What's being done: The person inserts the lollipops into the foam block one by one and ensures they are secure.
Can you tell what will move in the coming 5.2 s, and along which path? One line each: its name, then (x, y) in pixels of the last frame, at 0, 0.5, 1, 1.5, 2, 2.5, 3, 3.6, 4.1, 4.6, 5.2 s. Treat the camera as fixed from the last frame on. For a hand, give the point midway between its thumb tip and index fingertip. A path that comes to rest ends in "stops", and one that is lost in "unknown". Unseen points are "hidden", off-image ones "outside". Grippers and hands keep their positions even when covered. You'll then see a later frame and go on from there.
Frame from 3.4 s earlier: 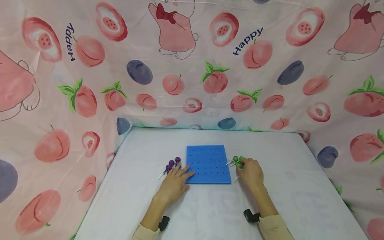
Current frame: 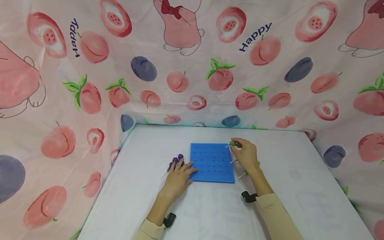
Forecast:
green lollipop: (232, 143) (230, 142) (227, 141) stops
right hand: (232, 143) (229, 141) (226, 140) (224, 140) (224, 141) (224, 140) (229, 140) (236, 149) (239, 153) stops

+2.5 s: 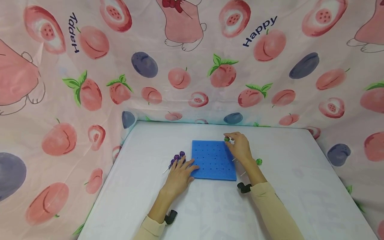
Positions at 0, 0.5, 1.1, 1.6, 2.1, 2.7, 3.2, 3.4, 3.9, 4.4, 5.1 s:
green lollipop: hidden hidden hidden (243, 152) (243, 151) (243, 150) (241, 147) (239, 145) (237, 141) (232, 139) (227, 137)
right hand: (226, 138) (231, 138) (238, 146) (241, 151) (242, 152) (241, 151) (240, 146) (239, 144) (236, 141) (233, 139) (227, 137)

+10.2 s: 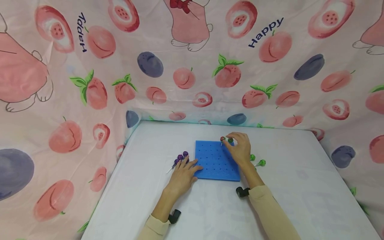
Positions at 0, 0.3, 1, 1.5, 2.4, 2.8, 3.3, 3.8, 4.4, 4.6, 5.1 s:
right hand: (226, 138) (230, 139) (236, 140) (243, 143) (248, 148) (252, 152) stops

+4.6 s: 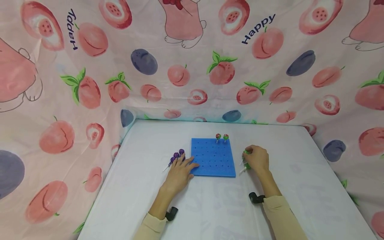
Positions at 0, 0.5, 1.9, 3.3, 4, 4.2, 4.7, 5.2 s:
green lollipop: (246, 153) (245, 151) (239, 143) (231, 139) (228, 139) stops
right hand: (246, 152) (246, 150) (239, 142) (232, 139) (229, 139) stops

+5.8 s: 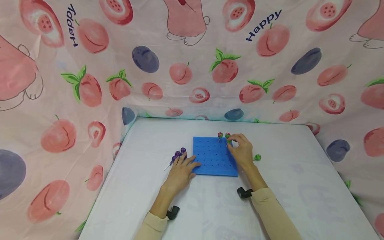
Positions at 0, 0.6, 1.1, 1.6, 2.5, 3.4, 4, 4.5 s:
right hand: (229, 142) (228, 143) (229, 142) (232, 142) (242, 146) (251, 154) (254, 159) (251, 161)

